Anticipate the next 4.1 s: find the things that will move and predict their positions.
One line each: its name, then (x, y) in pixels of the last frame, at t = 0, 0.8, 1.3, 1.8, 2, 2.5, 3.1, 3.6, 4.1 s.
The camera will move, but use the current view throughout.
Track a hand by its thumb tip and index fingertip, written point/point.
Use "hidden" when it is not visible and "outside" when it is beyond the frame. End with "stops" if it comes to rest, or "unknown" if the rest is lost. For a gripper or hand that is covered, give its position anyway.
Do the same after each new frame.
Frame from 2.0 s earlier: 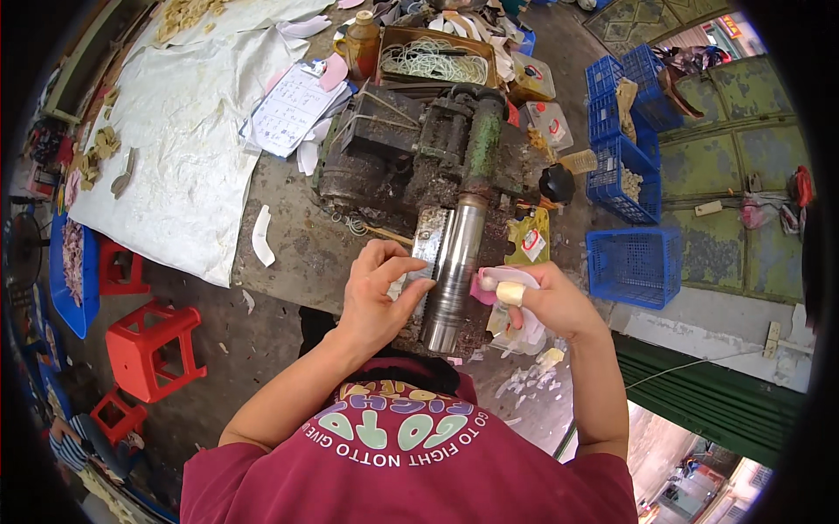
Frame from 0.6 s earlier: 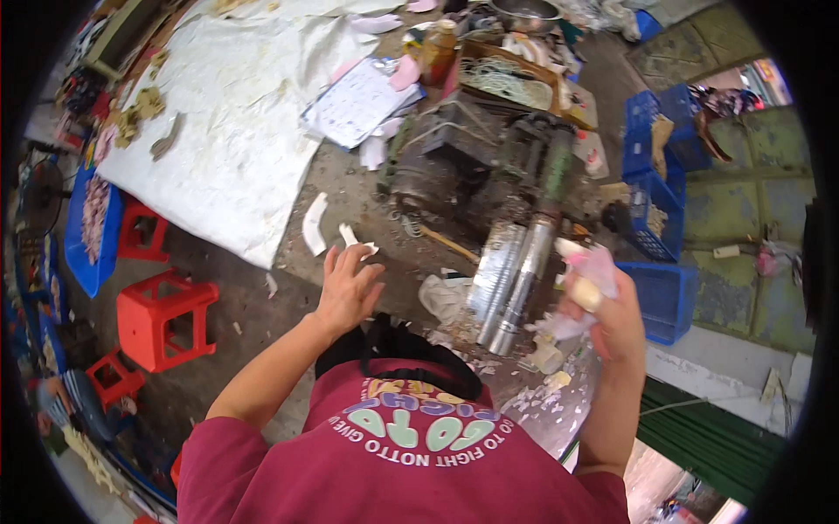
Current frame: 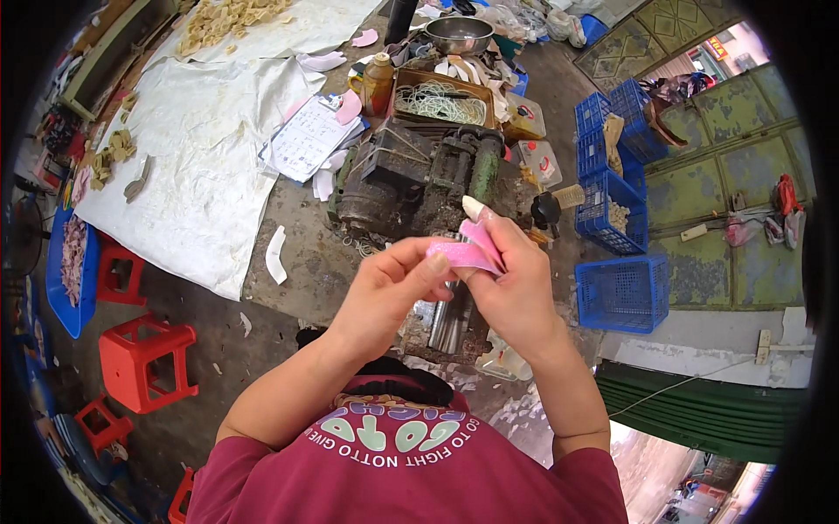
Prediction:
bunch of pink glitter strips: (480, 241) (520, 281) (490, 291) (535, 276) (520, 278) (483, 266) (488, 267) (509, 283) (542, 338)
curved pink strip with white backing: (344, 267) (395, 265) stops
pink glitter strip: (456, 255) (490, 299) (482, 299) (363, 259) (274, 234) (279, 256) stops
pink and yellow glitter strip: hidden hidden hidden hidden hidden hidden (470, 264) (500, 281) (527, 289)
left hand: (441, 258)/(457, 255) (472, 285)/(486, 271) (417, 295)/(422, 279) (324, 240)/(322, 243) (273, 243)/(272, 239) (394, 294)/(398, 284) (467, 281)/(477, 278) (485, 288)/(498, 289) (518, 297)/(525, 304)
right hand: (468, 260)/(476, 208) (499, 285)/(493, 279) (490, 291)/(484, 283) (525, 282)/(521, 269) (509, 285)/(506, 269) (448, 299)/(455, 250) (466, 293)/(449, 255) (510, 279)/(507, 255) (542, 294)/(530, 282)

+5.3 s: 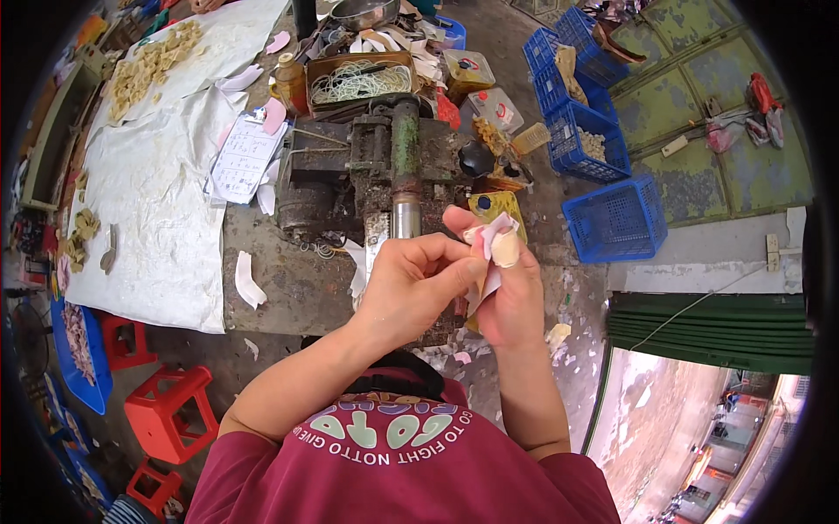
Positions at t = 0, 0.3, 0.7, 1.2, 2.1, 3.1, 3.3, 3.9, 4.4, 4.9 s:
bunch of pink glitter strips: (489, 262) (503, 263) (622, 247) (480, 258) (481, 232) (467, 276) (447, 276) (210, 268) hidden hidden
pink and yellow glitter strip: (480, 246) (466, 245) (417, 250) (444, 272) (251, 274) (244, 278) (244, 278) hidden hidden hidden
left hand: (481, 268)/(484, 266) (467, 258)/(473, 264) (417, 255)/(422, 260) (382, 279)/(380, 267) (254, 305)/(252, 297) (363, 285)/(363, 279) (376, 288)/(369, 276) (217, 253)/(213, 256) (290, 360)/(289, 348) (383, 393)/(389, 381)
right hand: (510, 232)/(471, 220) (487, 245)/(448, 217) (615, 248)/(593, 246) (478, 270)/(468, 270) (458, 264)/(446, 250) (477, 277)/(474, 277) (454, 280)/(453, 278) (493, 333)/(491, 321) (426, 381)/(424, 376) (423, 380)/(419, 376)

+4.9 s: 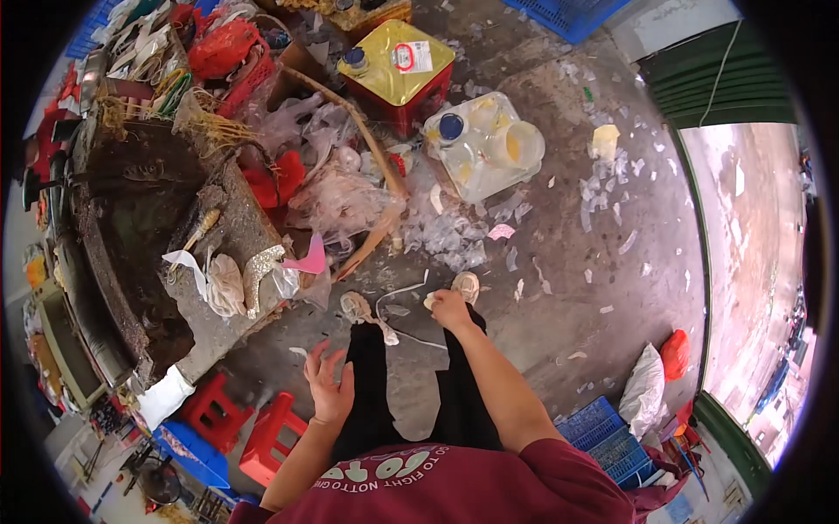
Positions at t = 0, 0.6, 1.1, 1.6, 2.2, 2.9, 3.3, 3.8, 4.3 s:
curved pink strip with white backing: (187, 266) (187, 266) (187, 266) (187, 266) (187, 266) (187, 266) (196, 260) (157, 327) (175, 335)
pile of pale pink curved strips: (167, 338) (167, 338) (167, 338) (167, 338) (167, 338) (167, 338) (184, 326) (184, 328) (195, 317)
pink and purple glitter strip: (308, 258) (309, 269) (220, 459) (119, 276) (135, 319) (169, 341) hidden hidden hidden
left hand: (346, 369)/(342, 353) (331, 373)/(329, 362) (235, 427)/(233, 389) (118, 379)/(103, 369) (136, 332)/(138, 332) (181, 366)/(170, 359) (176, 332)/(176, 322) (174, 335)/(178, 328) (185, 337)/(189, 331)
right hand: (436, 303)/(431, 300) (319, 276)/(318, 255) (266, 442)/(262, 422) (124, 260)/(129, 256) (198, 214)/(201, 201) (229, 263)/(227, 246) (229, 241)/(228, 222) (180, 322)/(180, 318) (199, 326)/(198, 337)

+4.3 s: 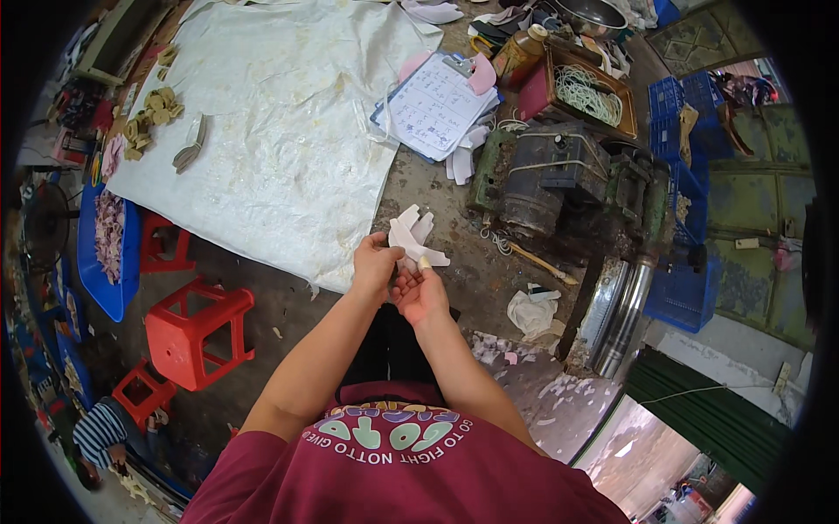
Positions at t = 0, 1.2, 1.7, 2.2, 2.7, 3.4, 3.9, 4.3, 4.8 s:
pile of pale pink curved strips: (412, 240) (184, 217) (119, 113) (136, 123) (135, 124) (125, 122) stops
bundle of gold glitter strips: (190, 144) (190, 144) (190, 144) (190, 144) (190, 144) (192, 144) (162, 157) (255, 278) (345, 260)
left hand: (400, 248)/(385, 236) (173, 225)/(171, 202) (118, 117)/(118, 107) (128, 128)/(127, 130) (126, 126)/(128, 128) (107, 85)/(97, 81) (161, 153)/(183, 154) (270, 267)/(282, 279) (334, 301)/(357, 250)
right hand: (424, 260)/(408, 263) (327, 194)/(318, 202) (242, 150)/(242, 154) (228, 149)/(233, 146) (229, 150)/(232, 147) (207, 151)/(212, 144) (184, 162)/(192, 146) (281, 292)/(283, 294) (369, 287)/(372, 287)

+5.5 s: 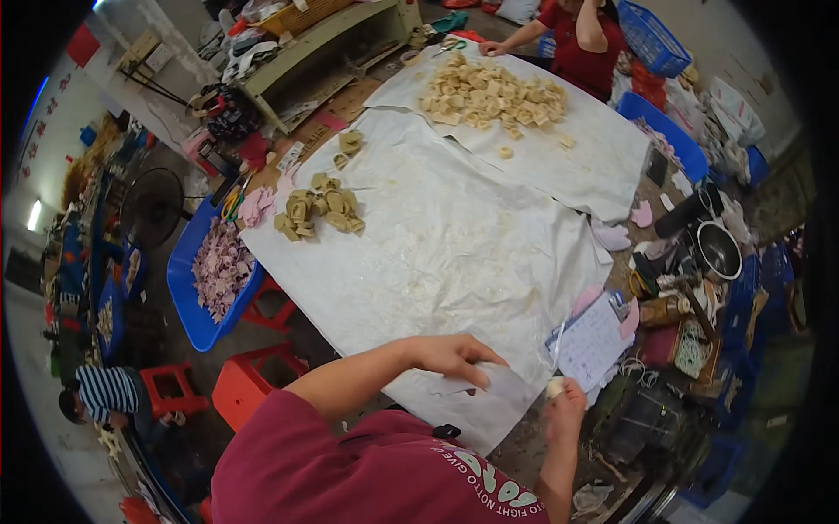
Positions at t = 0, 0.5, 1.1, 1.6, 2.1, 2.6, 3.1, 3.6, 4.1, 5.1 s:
bundle of gold glitter strips: (482, 380) (477, 323) (552, 370) (547, 414) (541, 411) (547, 429) (576, 456) (587, 504) (585, 521) outside
left hand: (485, 385)/(503, 372) (470, 328)/(474, 311) (535, 388)/(544, 359) (535, 413)/(544, 393) (538, 417)/(545, 392) (504, 367)/(500, 345) (547, 449)/(549, 436) (575, 505)/(581, 491) outside/(577, 522) (594, 521)/(593, 519)
right hand: (554, 384)/(554, 385) (584, 315)/(584, 308) (554, 381)/(548, 361) (566, 416)/(552, 402) (559, 407)/(543, 396) (579, 419)/(561, 405) (597, 471)/(603, 441) (568, 508)/(585, 479) outside/(578, 491) outside/(683, 502)

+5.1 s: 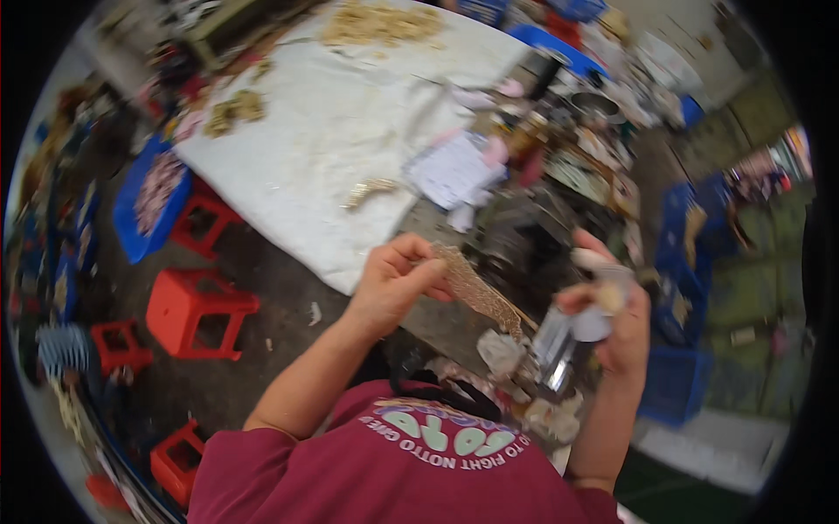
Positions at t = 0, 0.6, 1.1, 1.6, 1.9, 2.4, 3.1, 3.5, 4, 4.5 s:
bundle of gold glitter strips: (606, 291) (638, 366) (633, 366) (628, 349) (624, 357) (576, 330) (640, 334) (635, 372) (618, 351) (623, 365)
gold strip with white backing: (477, 288) (602, 341) (604, 344) (544, 332) (429, 243) (434, 276) stops
gold strip with white backing: hidden hidden hidden hidden hidden hidden (633, 357) (636, 355) (564, 327) (551, 318)
left hand: (441, 264)/(440, 265) (587, 326)/(592, 325) (569, 332)/(572, 323) (525, 317)/(524, 316) (422, 260)/(422, 259) (541, 336)/(537, 331) (579, 338)/(581, 340) (580, 347)/(585, 337) (536, 330)/(533, 319) (513, 329)/(518, 317)
right hand: (598, 286)/(585, 248) (629, 367)/(615, 332) (622, 371)/(607, 354) (623, 346)/(606, 335) (627, 347)/(613, 326) (551, 347)/(592, 295) (629, 337)/(626, 313) (627, 375)/(615, 357) (612, 351)/(597, 339) (624, 353)/(610, 343)

